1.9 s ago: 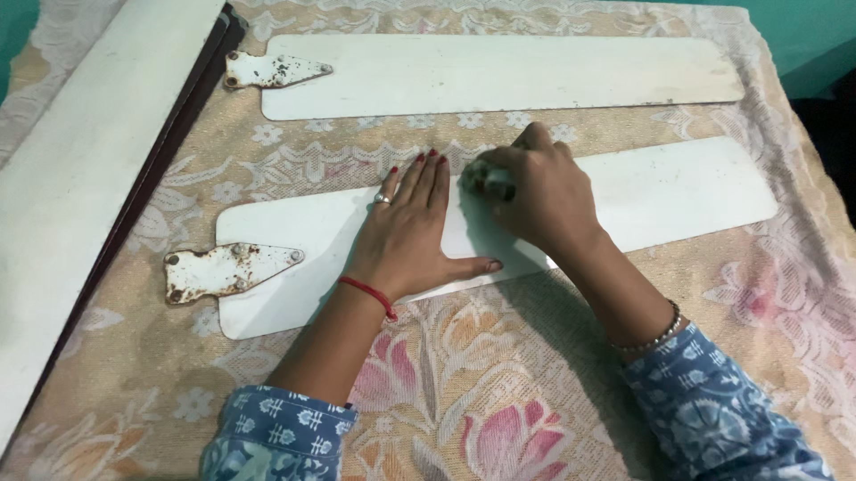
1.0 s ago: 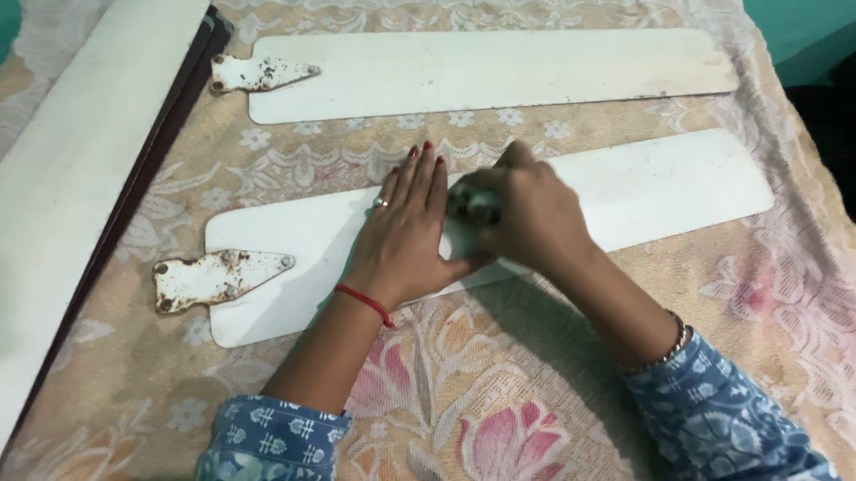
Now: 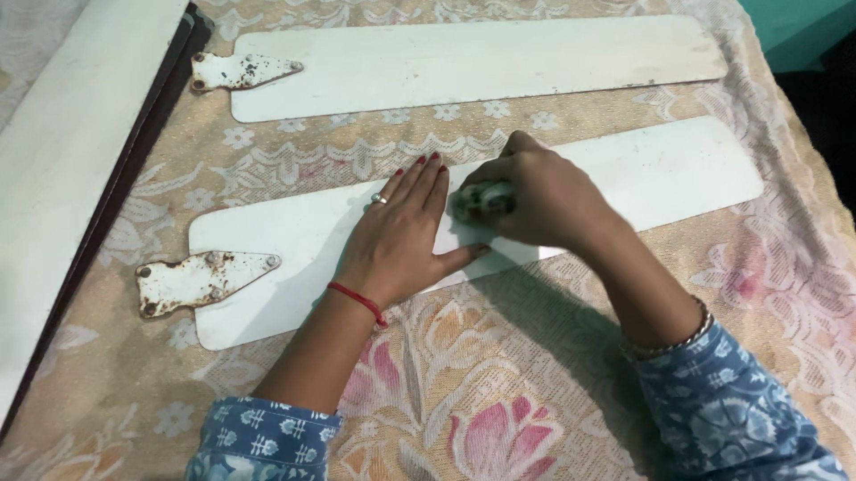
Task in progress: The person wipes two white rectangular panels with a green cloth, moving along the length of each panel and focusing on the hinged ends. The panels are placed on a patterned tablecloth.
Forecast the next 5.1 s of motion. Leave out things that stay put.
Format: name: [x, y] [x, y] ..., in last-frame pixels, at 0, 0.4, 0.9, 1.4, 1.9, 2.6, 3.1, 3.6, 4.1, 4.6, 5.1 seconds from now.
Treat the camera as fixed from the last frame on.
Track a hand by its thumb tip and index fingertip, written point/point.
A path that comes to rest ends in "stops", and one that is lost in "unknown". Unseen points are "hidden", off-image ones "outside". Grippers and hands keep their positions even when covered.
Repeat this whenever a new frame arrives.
crumpled green and white cloth: [484, 200] [499, 199] [515, 179] [544, 171] [547, 158] [580, 194] [587, 184] [611, 151] [620, 139] [626, 130] [651, 127]
left hand: [485, 252]/[438, 165] [484, 251]/[440, 162] [494, 257]/[439, 176] [544, 243]/[480, 153] [550, 242]/[484, 152] [552, 244]/[483, 157] [564, 258]/[510, 145] [603, 247]/[544, 145] stops
right hand: [484, 226]/[477, 182] [497, 218]/[481, 184] [513, 199]/[513, 158] [546, 193]/[539, 148] [547, 175]/[537, 133] [582, 217]/[573, 173] [583, 207]/[590, 166] [603, 172]/[615, 139] [608, 150]/[626, 126] [613, 145]/[637, 116] [640, 135]/[666, 106]

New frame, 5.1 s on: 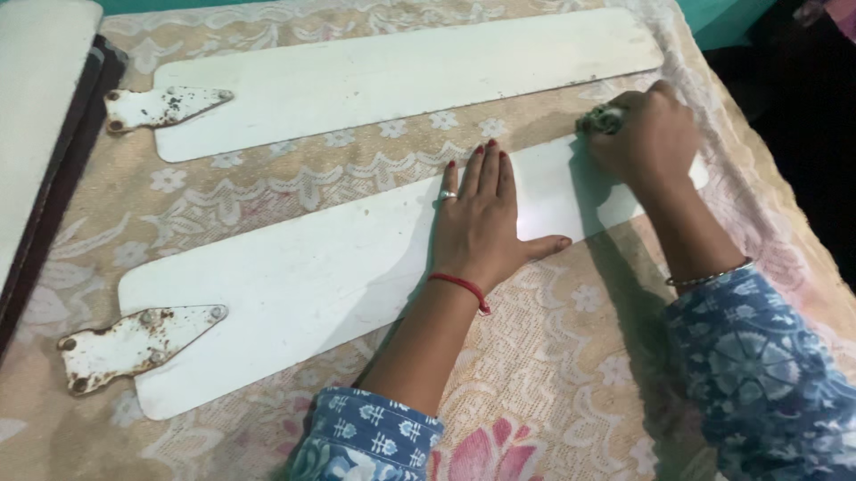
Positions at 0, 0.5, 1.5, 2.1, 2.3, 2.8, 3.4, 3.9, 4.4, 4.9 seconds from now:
crumpled green and white cloth: [601, 120] [625, 121] [636, 133] [622, 126] [644, 109] [639, 106] [665, 119] [683, 126] [694, 139] [701, 145]
right hand: [592, 128]/[613, 98] [607, 132]/[633, 108] [623, 146]/[642, 121] [608, 143]/[629, 118] [635, 118]/[662, 87] [628, 116]/[655, 89] [670, 140]/[669, 102] [708, 142]/[670, 112] [714, 158]/[682, 125] [724, 168]/[686, 133]

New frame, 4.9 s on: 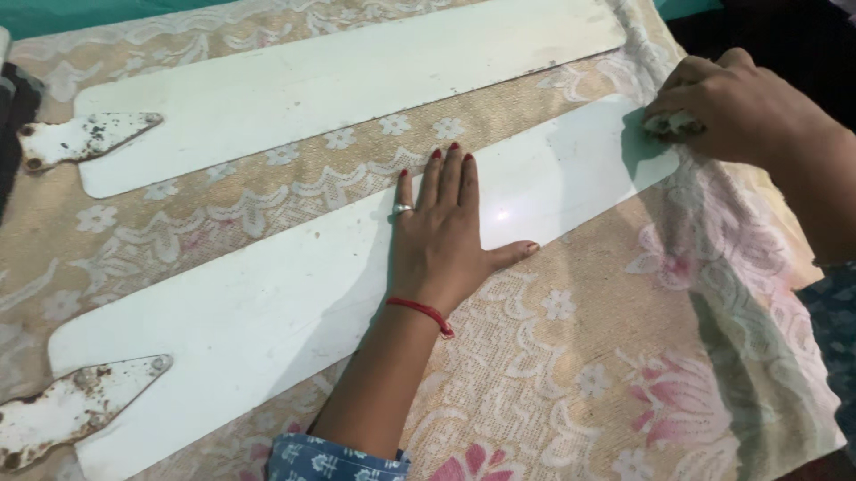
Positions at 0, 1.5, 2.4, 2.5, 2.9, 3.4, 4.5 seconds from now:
crumpled green and white cloth: [673, 124] [667, 123] [685, 158] [681, 162] [679, 164] [681, 160] [640, 130]
right hand: [698, 146]/[657, 113] [688, 144]/[655, 104] [696, 189]/[684, 137] [683, 191]/[677, 139] [699, 192]/[675, 148] [690, 194]/[679, 144] [647, 161]/[650, 111]

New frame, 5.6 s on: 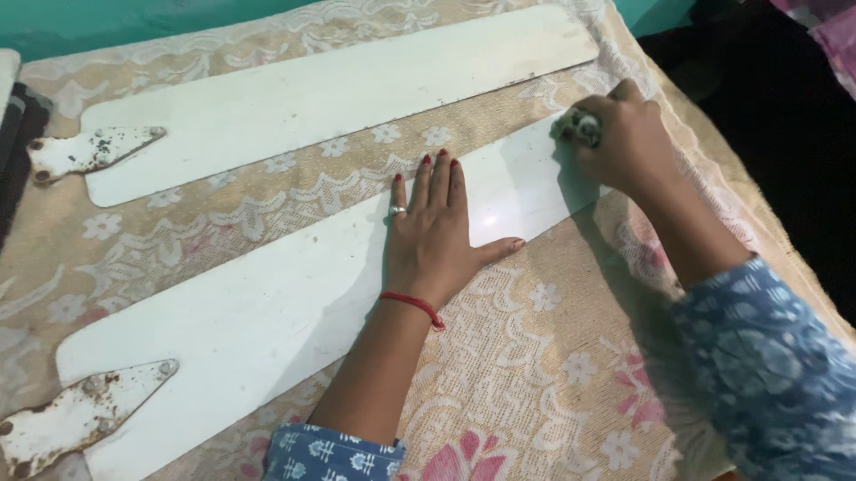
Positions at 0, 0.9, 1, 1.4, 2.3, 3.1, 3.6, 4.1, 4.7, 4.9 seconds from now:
crumpled green and white cloth: [578, 128] [527, 194] [528, 191] [522, 136] [464, 221] [500, 175] [535, 172] [490, 244] [603, 188] [556, 198]
left hand: [524, 247]/[449, 160] [518, 248]/[446, 158] [518, 249]/[446, 160] [467, 284]/[412, 183] [455, 296]/[392, 188] [455, 297]/[384, 185] [457, 294]/[386, 185] [452, 295]/[383, 186] [443, 308]/[381, 203] [342, 382]/[292, 238]
right hand: [573, 149]/[578, 111] [529, 218]/[516, 178] [532, 210]/[518, 172] [523, 155]/[517, 113] [463, 242]/[444, 204] [501, 196]/[485, 158] [530, 199]/[524, 161] [484, 284]/[467, 257] [601, 211]/[583, 172] [559, 227]/[550, 169]

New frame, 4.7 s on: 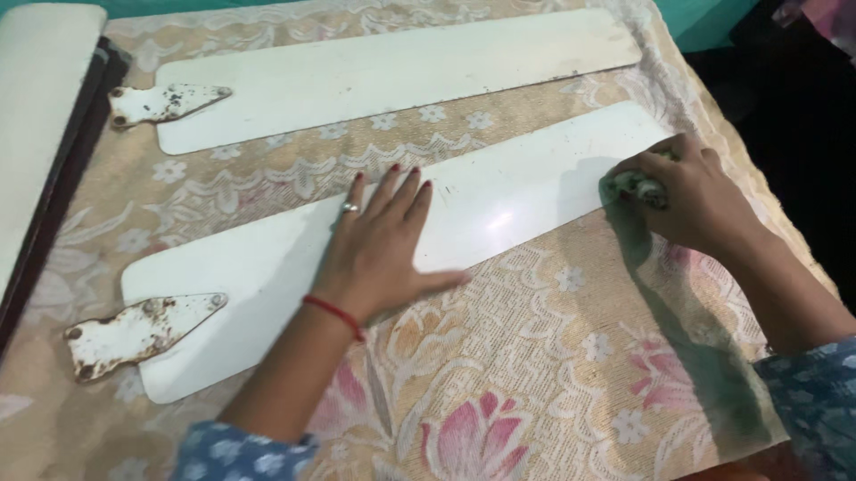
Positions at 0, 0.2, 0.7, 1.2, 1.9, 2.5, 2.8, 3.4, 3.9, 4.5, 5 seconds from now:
crumpled green and white cloth: [635, 188] [590, 192] [496, 209] [470, 244] [445, 256] [436, 256] [381, 235] [353, 239] [337, 248] [307, 268] [298, 284]
white fan blade with rusty bracket: [419, 237] [419, 237] [392, 225] [443, 214] stops
left hand: [473, 283]/[424, 180] [373, 340]/[338, 204] [353, 320]/[311, 190] [386, 290]/[341, 195] [375, 314]/[323, 205] [375, 314]/[324, 206] [376, 315]/[322, 207] [371, 313]/[317, 203] [320, 338]/[285, 214] [318, 348]/[288, 215] [256, 376]/[240, 225]
right hand: [631, 211]/[618, 172] [590, 220]/[587, 164] [490, 236]/[480, 188] [466, 274]/[446, 243] [447, 295]/[418, 266] [450, 288]/[408, 266] [403, 274]/[354, 241] [374, 267]/[326, 241] [364, 277]/[308, 254] [327, 302]/[281, 275] [323, 329]/[270, 299]

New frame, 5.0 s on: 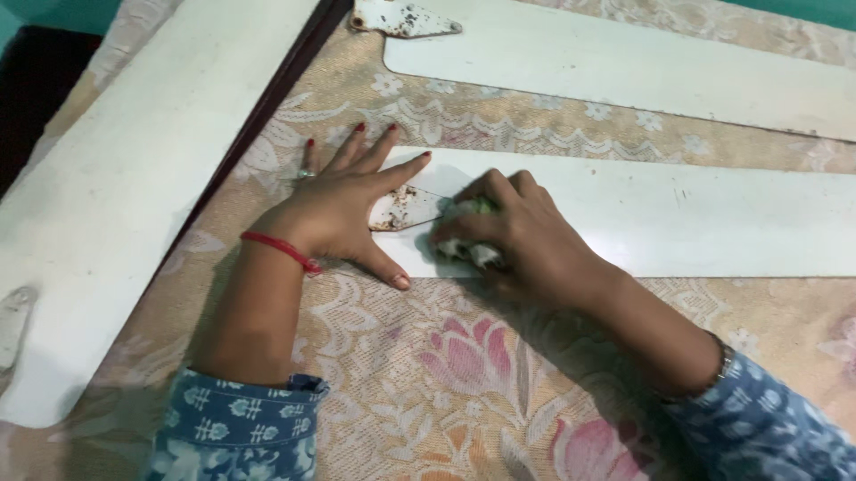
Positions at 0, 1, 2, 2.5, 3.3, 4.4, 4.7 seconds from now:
crumpled green and white cloth: [468, 234] [437, 258] [527, 228] [584, 201] [498, 214] [392, 209] [369, 194]
white fan blade with rusty bracket: [630, 220] [630, 220] [630, 220] [630, 220] [628, 218] [611, 214] [615, 214]
left hand: [396, 301]/[427, 158] [396, 299]/[406, 135] [416, 282]/[420, 156] [413, 284]/[420, 154] [369, 239]/[369, 152] [341, 224]/[338, 178] [344, 225]/[339, 176]
right hand: [472, 285]/[439, 238] [453, 307]/[407, 271] [522, 262]/[505, 216] [571, 233]/[566, 192] [491, 241]/[474, 191] [410, 232]/[370, 191] [384, 211]/[349, 167]

